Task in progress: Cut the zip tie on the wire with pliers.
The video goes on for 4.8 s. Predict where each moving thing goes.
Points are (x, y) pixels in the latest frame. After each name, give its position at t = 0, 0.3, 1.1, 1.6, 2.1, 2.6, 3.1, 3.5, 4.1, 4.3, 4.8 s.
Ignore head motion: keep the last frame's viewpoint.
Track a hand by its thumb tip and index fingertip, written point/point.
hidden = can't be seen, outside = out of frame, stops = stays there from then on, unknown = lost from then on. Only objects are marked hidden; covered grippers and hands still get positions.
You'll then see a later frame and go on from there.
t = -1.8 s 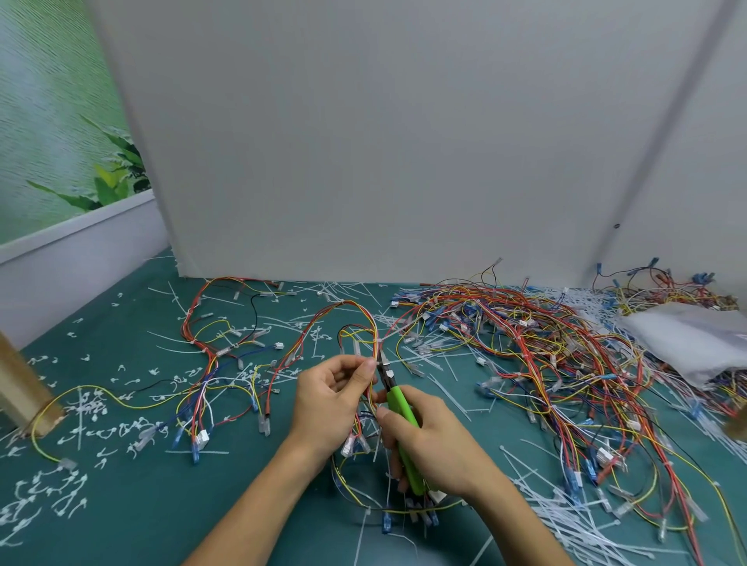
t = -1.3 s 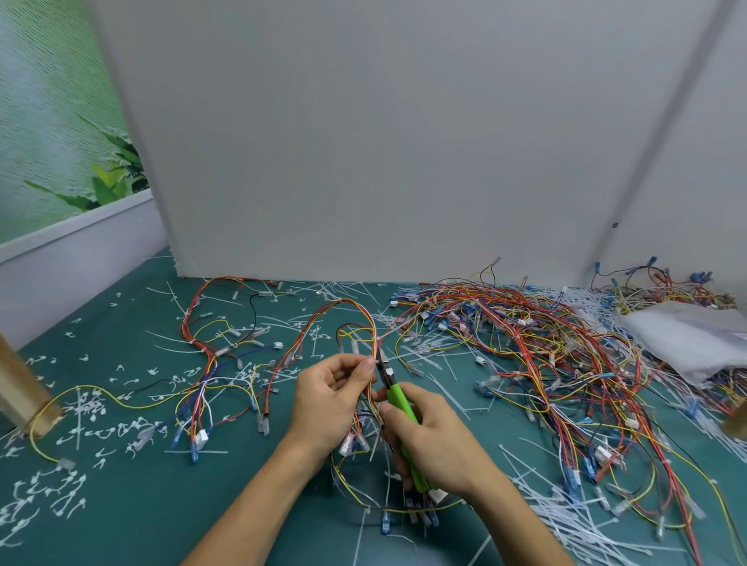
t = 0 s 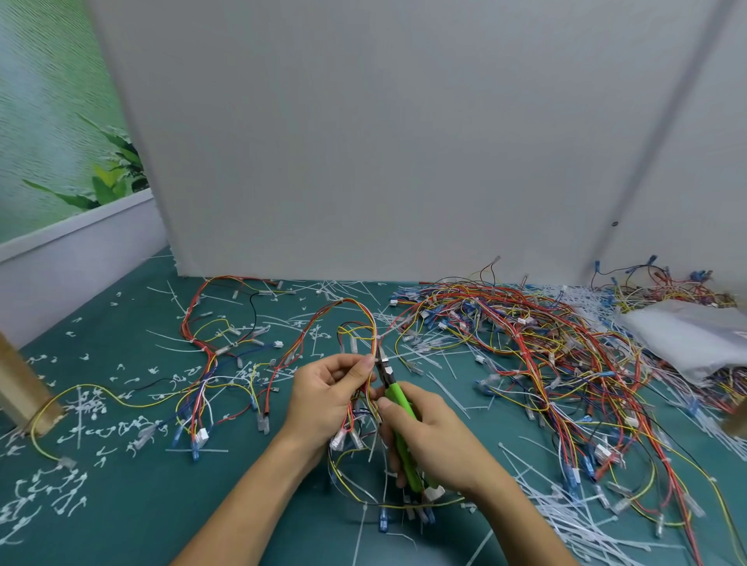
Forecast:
green-handled cutting pliers: (400, 406) (400, 405) (400, 406) (400, 406) (399, 406) (399, 406) (396, 408) (407, 400) (444, 371) (456, 365) (433, 371)
multicolored wire harness with zip ties: (366, 389) (365, 387) (365, 388) (365, 388) (364, 388) (364, 389) (362, 388) (366, 388) (378, 395) (389, 403) (381, 409)
left hand: (371, 362)/(374, 365) (371, 361)/(374, 365) (369, 361)/(372, 365) (369, 361)/(372, 364) (367, 360)/(370, 362) (368, 360)/(370, 362) (365, 359)/(368, 361) (368, 359)/(372, 362) (383, 369)/(390, 371) (398, 384)/(408, 372) (399, 370)/(406, 385)
right hand: (378, 399)/(376, 409) (381, 399)/(375, 406) (377, 401)/(369, 403) (379, 399)/(370, 402) (376, 400)/(373, 408) (379, 399)/(370, 403) (372, 405)/(380, 421) (387, 391)/(379, 397) (410, 363)/(418, 347) (416, 357)/(433, 340) (400, 378)/(405, 350)

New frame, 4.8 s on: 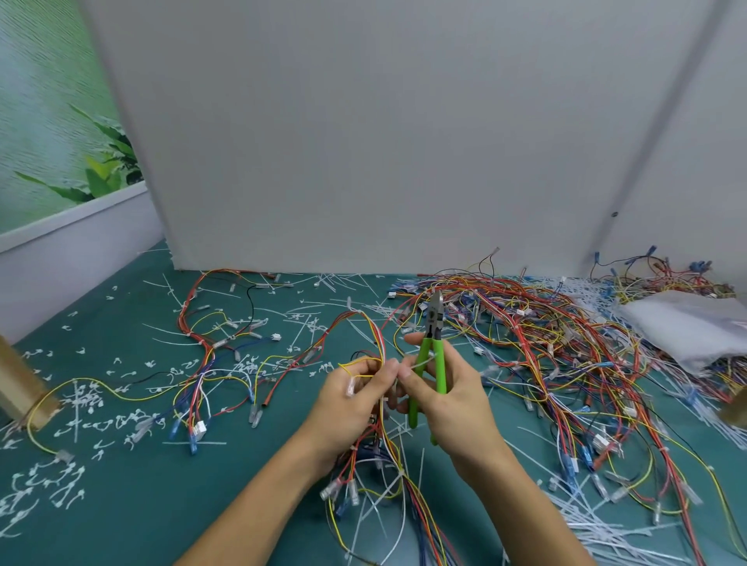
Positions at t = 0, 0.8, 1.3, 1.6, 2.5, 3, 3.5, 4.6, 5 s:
green-handled cutting pliers: (432, 362) (460, 356) (487, 355) (403, 390) (409, 387) (402, 393) stops
multicolored wire harness with zip ties: (379, 400) (389, 401) (367, 385) (355, 378) (362, 378) (363, 381) (367, 382) (359, 377) (366, 381)
left hand: (398, 362)/(405, 377) (401, 366)/(395, 380) (372, 348)/(368, 348) (359, 340)/(353, 341) (361, 342)/(363, 337) (365, 349)/(365, 343) (369, 352)/(368, 345) (359, 346)/(357, 339) (367, 352)/(366, 343)
right hand: (398, 370)/(403, 341) (420, 360)/(436, 339) (454, 350)/(465, 334) (398, 407)/(383, 362) (393, 387)/(381, 377) (381, 393)/(368, 376) (381, 387)/(370, 384) (382, 383)/(373, 379) (378, 382)/(371, 384)

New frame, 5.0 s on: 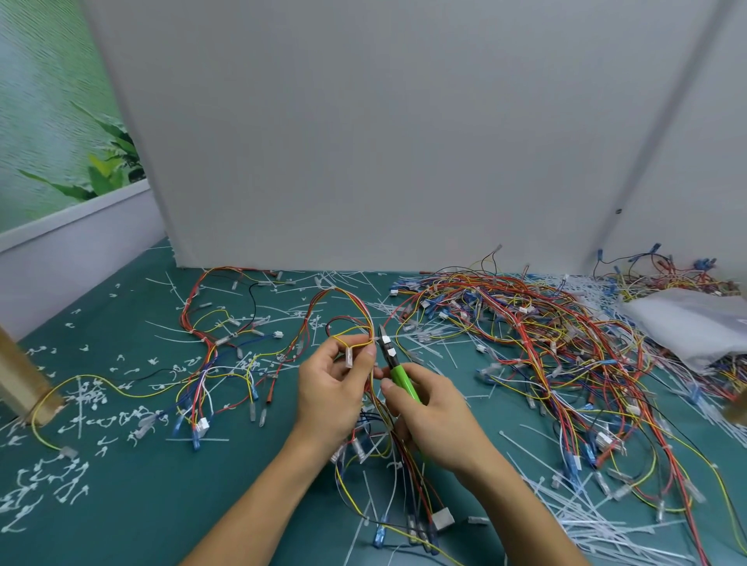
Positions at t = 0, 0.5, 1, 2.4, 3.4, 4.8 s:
left hand: (369, 349)/(368, 341) (375, 351)/(372, 344) (372, 353)/(373, 346) (375, 355)/(375, 348) (376, 357)/(377, 350) (377, 355)/(370, 370)
right hand: (380, 379)/(373, 381) (378, 384)/(380, 392) (380, 377)/(387, 399) (379, 382)/(381, 394) (383, 382)/(383, 396) (392, 394)/(379, 393)

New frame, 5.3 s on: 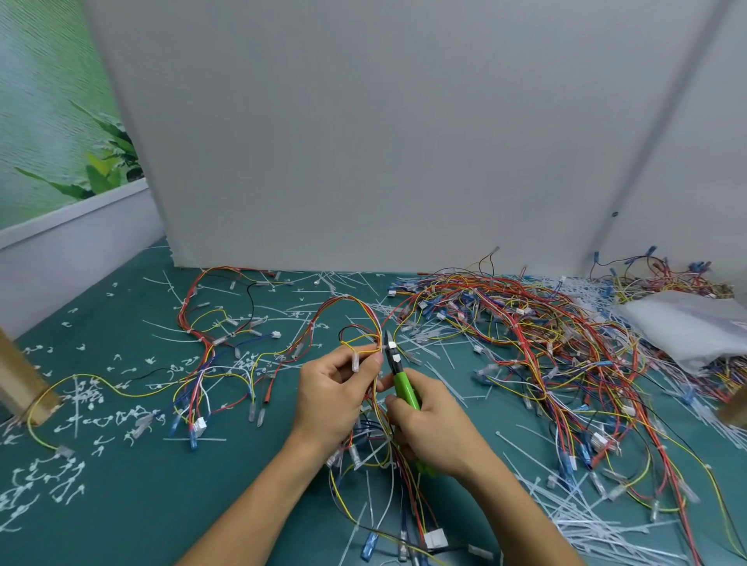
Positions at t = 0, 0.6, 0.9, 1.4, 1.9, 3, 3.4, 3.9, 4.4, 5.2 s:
left hand: (375, 358)/(376, 362) (377, 357)/(380, 362) (377, 356)/(382, 358) (377, 356)/(383, 352) stops
right hand: (389, 397)/(378, 394) (378, 392)/(376, 391) (387, 391)/(374, 390) (381, 389)/(377, 391) (378, 387)/(374, 389) (384, 385)/(376, 387) (391, 391)/(377, 389) (380, 392)/(377, 391) (387, 387)/(380, 396) (392, 391)/(381, 396)

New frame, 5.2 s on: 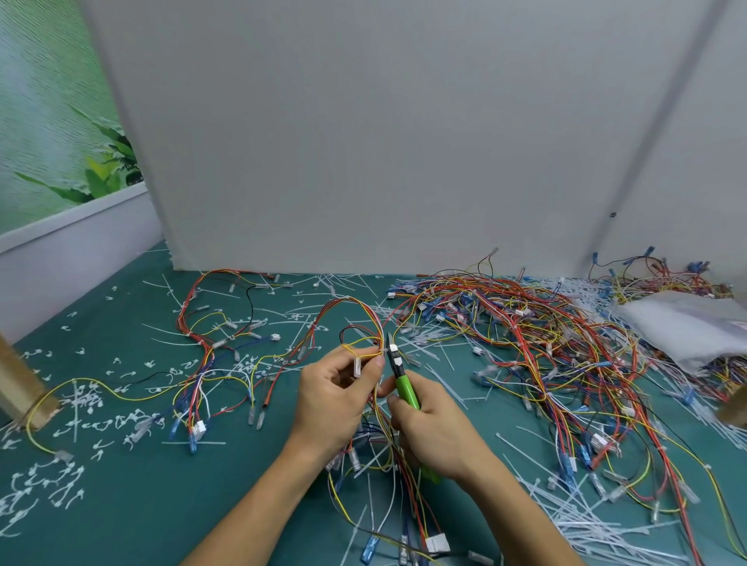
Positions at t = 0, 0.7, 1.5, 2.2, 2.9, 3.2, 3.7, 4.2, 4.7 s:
left hand: (379, 356)/(385, 350) (377, 360)/(383, 354) (377, 361)/(379, 353) (377, 360)/(378, 350) (376, 360)/(377, 351) (377, 361)/(378, 349) (375, 361)/(375, 351) (366, 357)/(366, 351) (367, 356)/(367, 350)
right hand: (391, 393)/(380, 398) (378, 391)/(379, 397) (380, 392)/(380, 398) (393, 397)/(381, 398) (376, 395)/(379, 399) (390, 401)/(381, 400) (387, 401)/(381, 399) (377, 395)/(385, 400) (376, 392)/(383, 399)

